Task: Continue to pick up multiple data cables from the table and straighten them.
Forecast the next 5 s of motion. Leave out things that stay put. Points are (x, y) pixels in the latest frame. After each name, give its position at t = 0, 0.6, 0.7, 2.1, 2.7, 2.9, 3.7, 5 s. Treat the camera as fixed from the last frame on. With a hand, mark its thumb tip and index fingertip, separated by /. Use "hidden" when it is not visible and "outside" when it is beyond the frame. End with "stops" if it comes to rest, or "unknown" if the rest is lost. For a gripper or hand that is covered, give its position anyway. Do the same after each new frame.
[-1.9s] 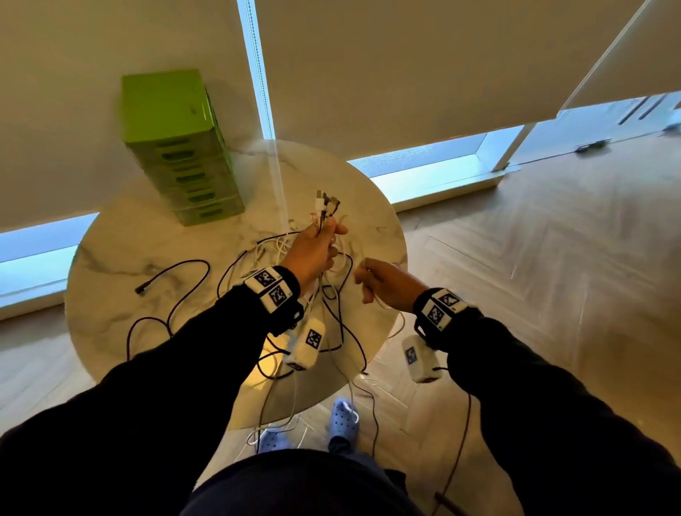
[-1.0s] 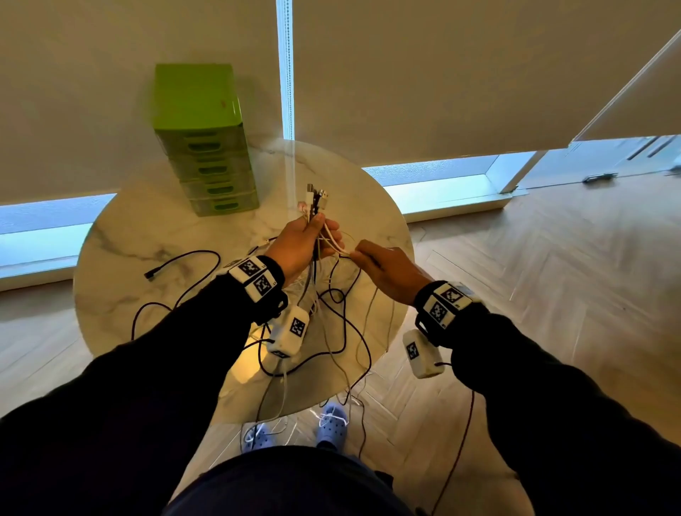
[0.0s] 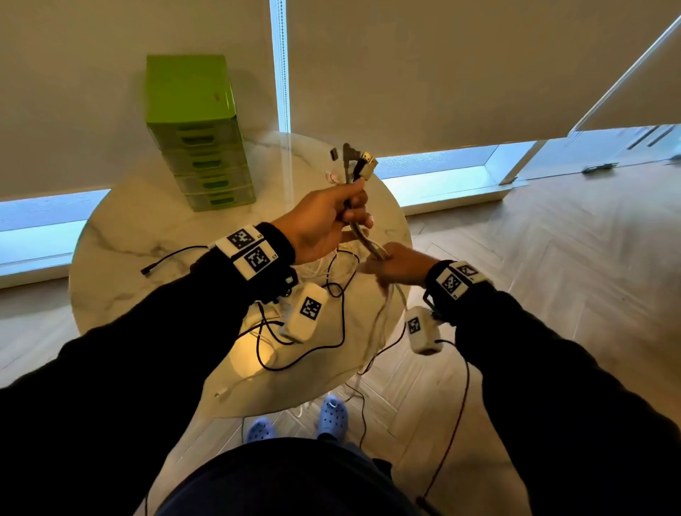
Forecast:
bundle of data cables: (356, 218) (338, 222) (329, 218) (212, 270) (216, 270) (217, 267) (213, 255) (223, 255)
black data cable: (278, 227) (278, 227) (278, 227) (278, 227) (279, 210) (273, 204) (266, 226) (275, 215)
left hand: (360, 183)/(354, 206) (336, 168)/(330, 173) (322, 167)/(313, 172) (198, 240)/(197, 239) (219, 252)/(206, 248) (223, 236)/(215, 243) (236, 228)/(239, 242) (228, 223)/(241, 238)
right hand: (355, 268)/(376, 285) (362, 316)/(366, 292) (375, 309)/(383, 289) (288, 257)/(282, 245) (261, 275)/(266, 277) (244, 226)/(249, 231) (250, 238)/(264, 245) (229, 246)/(230, 246)

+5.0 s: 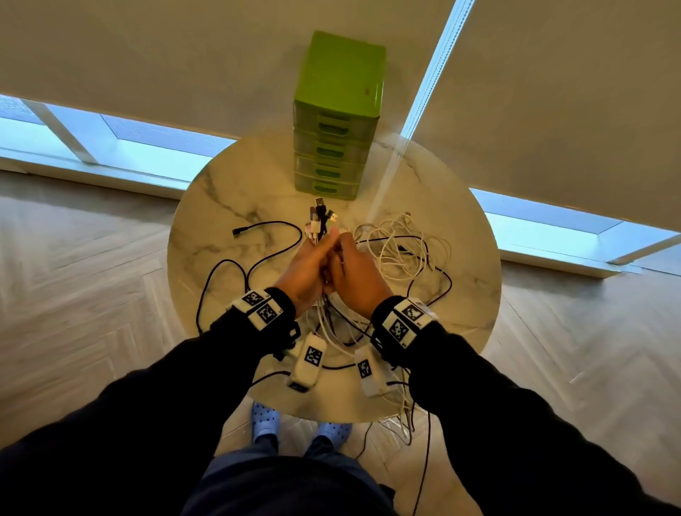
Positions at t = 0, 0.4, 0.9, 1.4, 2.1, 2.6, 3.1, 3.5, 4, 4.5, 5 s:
bundle of data cables: (320, 255) (313, 243) (294, 234) (312, 238) (321, 223) (305, 212) (334, 212) (329, 217) (369, 216) (458, 262) (492, 310)
black data cable: (388, 238) (398, 241) (345, 219) (331, 253) (351, 197) (332, 230) (357, 249) (354, 214) (395, 236) (479, 309) (527, 341)
left hand: (338, 228)/(343, 246) (307, 210)/(313, 209) (300, 188)/(298, 211) (306, 199)/(319, 214) (334, 199)/(350, 222) (286, 156)/(302, 169) (353, 198)/(360, 228) (337, 187)/(352, 203) (396, 196)/(401, 203) (490, 213)/(500, 247) (523, 267)/(530, 298)
right hand: (329, 248)/(328, 248) (326, 269)/(330, 277) (362, 246)/(366, 260) (329, 257)/(335, 265) (361, 205)/(360, 219) (362, 267)/(366, 278) (358, 199)/(359, 213) (345, 230)/(347, 236) (391, 249)/(394, 232) (534, 286)/(524, 296) (473, 333)/(466, 337)

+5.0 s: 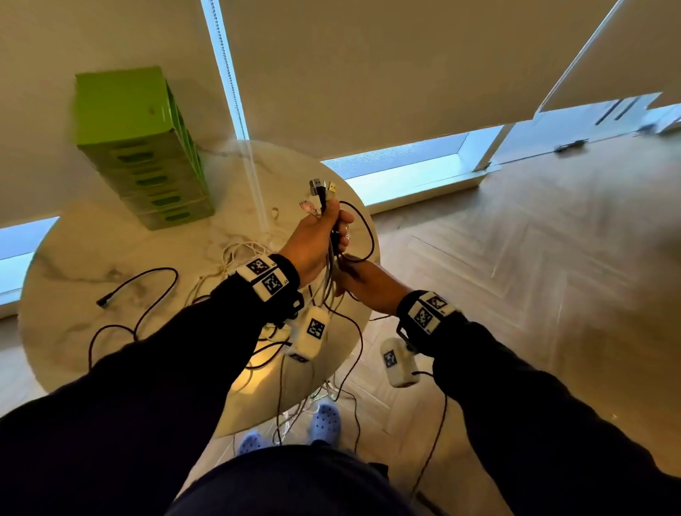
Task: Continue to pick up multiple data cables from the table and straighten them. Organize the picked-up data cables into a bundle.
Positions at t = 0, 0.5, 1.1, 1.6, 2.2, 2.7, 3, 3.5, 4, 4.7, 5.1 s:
bundle of data cables: (330, 245) (329, 238) (324, 244) (358, 252) (353, 235) (321, 236) (260, 245) (158, 236) (94, 313) (141, 260) (149, 260)
black data cable: (367, 255) (380, 236) (377, 271) hidden hidden hidden hidden hidden hidden hidden hidden
white data cable: hidden hidden hidden hidden hidden hidden hidden (249, 264) (249, 264) (249, 264) (267, 252)
left hand: (333, 199)/(351, 220) (330, 201)/(348, 221) (327, 195)/(334, 221) (377, 200)/(372, 227) (353, 181)/(353, 199) (333, 213)/(341, 211) (285, 294)/(299, 269) (131, 288)/(123, 310) (36, 307)/(113, 292) (139, 227)/(154, 242) (159, 230)/(161, 245)
right hand: (332, 272)/(332, 278) (383, 239)/(383, 248) (401, 290)/(399, 284) (341, 294)/(348, 299) (367, 336)/(374, 322) (306, 250)/(300, 256) (238, 240)/(254, 252) (137, 188)/(140, 199) (76, 314)/(65, 310) (228, 228)/(238, 231) (279, 228)/(290, 224)

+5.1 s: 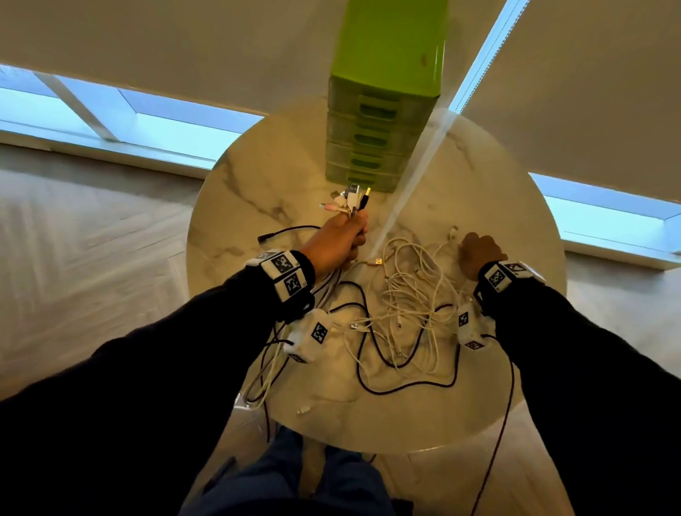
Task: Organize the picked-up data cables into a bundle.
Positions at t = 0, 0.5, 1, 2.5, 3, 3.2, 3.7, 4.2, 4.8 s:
bundle of data cables: (340, 239) (343, 243) (320, 240) (218, 176) (325, 238) (310, 237) (60, 261) outside outside
white data cable: (426, 261) (411, 232) (360, 256) (335, 210) (364, 255) (340, 252) (124, 180) (43, 261) (78, 247)
left hand: (363, 211)/(360, 231) (380, 228)/(363, 242) (325, 189)/(339, 227) (150, 71)/(180, 114) (361, 202)/(368, 229) (343, 203)/(350, 225) (13, 178)/(21, 196) outside outside/(1, 241)
right hand: (460, 247)/(471, 247) (370, 246)/(361, 250) (366, 276)/(372, 295) (450, 279)/(455, 292) (372, 253)/(368, 266) (347, 268)/(343, 279) (170, 276)/(178, 286) (171, 343)/(178, 337) (74, 294)/(86, 306)

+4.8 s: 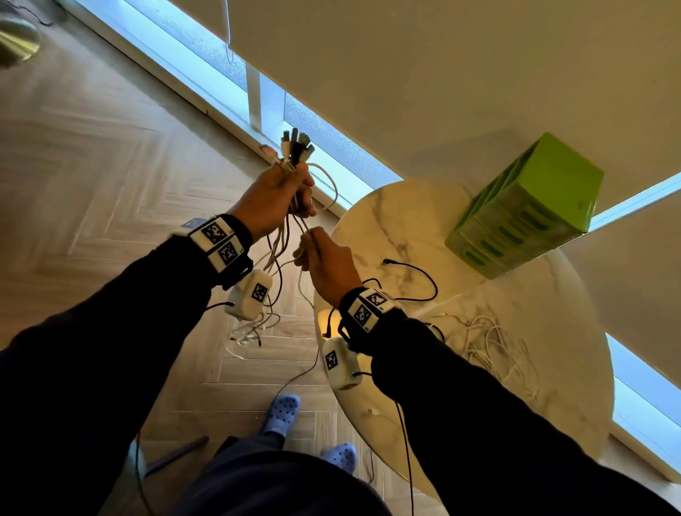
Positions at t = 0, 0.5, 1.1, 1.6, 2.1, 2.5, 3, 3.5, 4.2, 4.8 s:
bundle of data cables: (285, 213) (277, 199) (316, 206) (330, 231) (345, 240) (373, 243) (459, 276) (473, 293) (457, 296) (480, 308)
white data cable: (322, 207) (311, 236) hidden hidden hidden hidden hidden hidden hidden hidden
white data cable: (487, 346) (487, 346) (487, 346) (487, 346) (487, 346) (487, 346) (487, 346) (487, 346) (488, 341) (532, 341)
left hand: (305, 164)/(311, 185) (285, 138)/(297, 162) (342, 184)/(354, 188) (333, 274)/(334, 262) (289, 300)/(282, 293) (355, 224)/(371, 237) (493, 254)/(466, 289) (517, 254)/(502, 270) (483, 275)/(473, 284) (504, 293)/(493, 320)
right hand: (307, 235)/(302, 246) (319, 318)/(319, 317) (310, 211)/(295, 210) (340, 193)/(347, 203) (380, 196)/(372, 209) (381, 218)/(368, 232) (416, 301)/(433, 290) (433, 332)/(434, 318) (444, 322)/(441, 321) (498, 327)/(486, 326)

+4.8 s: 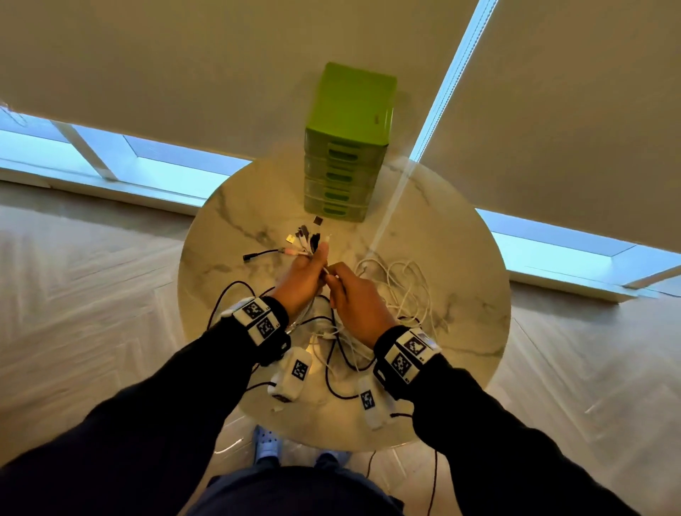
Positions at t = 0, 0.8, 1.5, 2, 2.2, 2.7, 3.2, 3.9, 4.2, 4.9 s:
bundle of data cables: (309, 266) (268, 221) (302, 221) (289, 205) (315, 218) (267, 197) (308, 226) (421, 260) (486, 314) (473, 324)
white data cable: (356, 275) (336, 252) (318, 241) (358, 220) (347, 220) (324, 231) (344, 214) (455, 287) (493, 354) (527, 371)
left hand: (326, 240)/(325, 271) (255, 154)/(261, 187) (296, 168)/(305, 190) (307, 173)/(312, 206) (336, 195)/(348, 230) (267, 146)/(275, 164) (331, 203)/(341, 219) (436, 232)/(445, 246) (518, 288)/(525, 302) (514, 277)/(510, 302)
right hand: (329, 276)/(325, 279) (374, 283)/(380, 298) (327, 258)/(333, 277) (381, 226)/(379, 243) (344, 215)/(341, 228) (350, 273)/(356, 294) (346, 225)/(345, 248) (480, 304)/(473, 313) (504, 386)/(497, 372) (524, 399)/(523, 418)

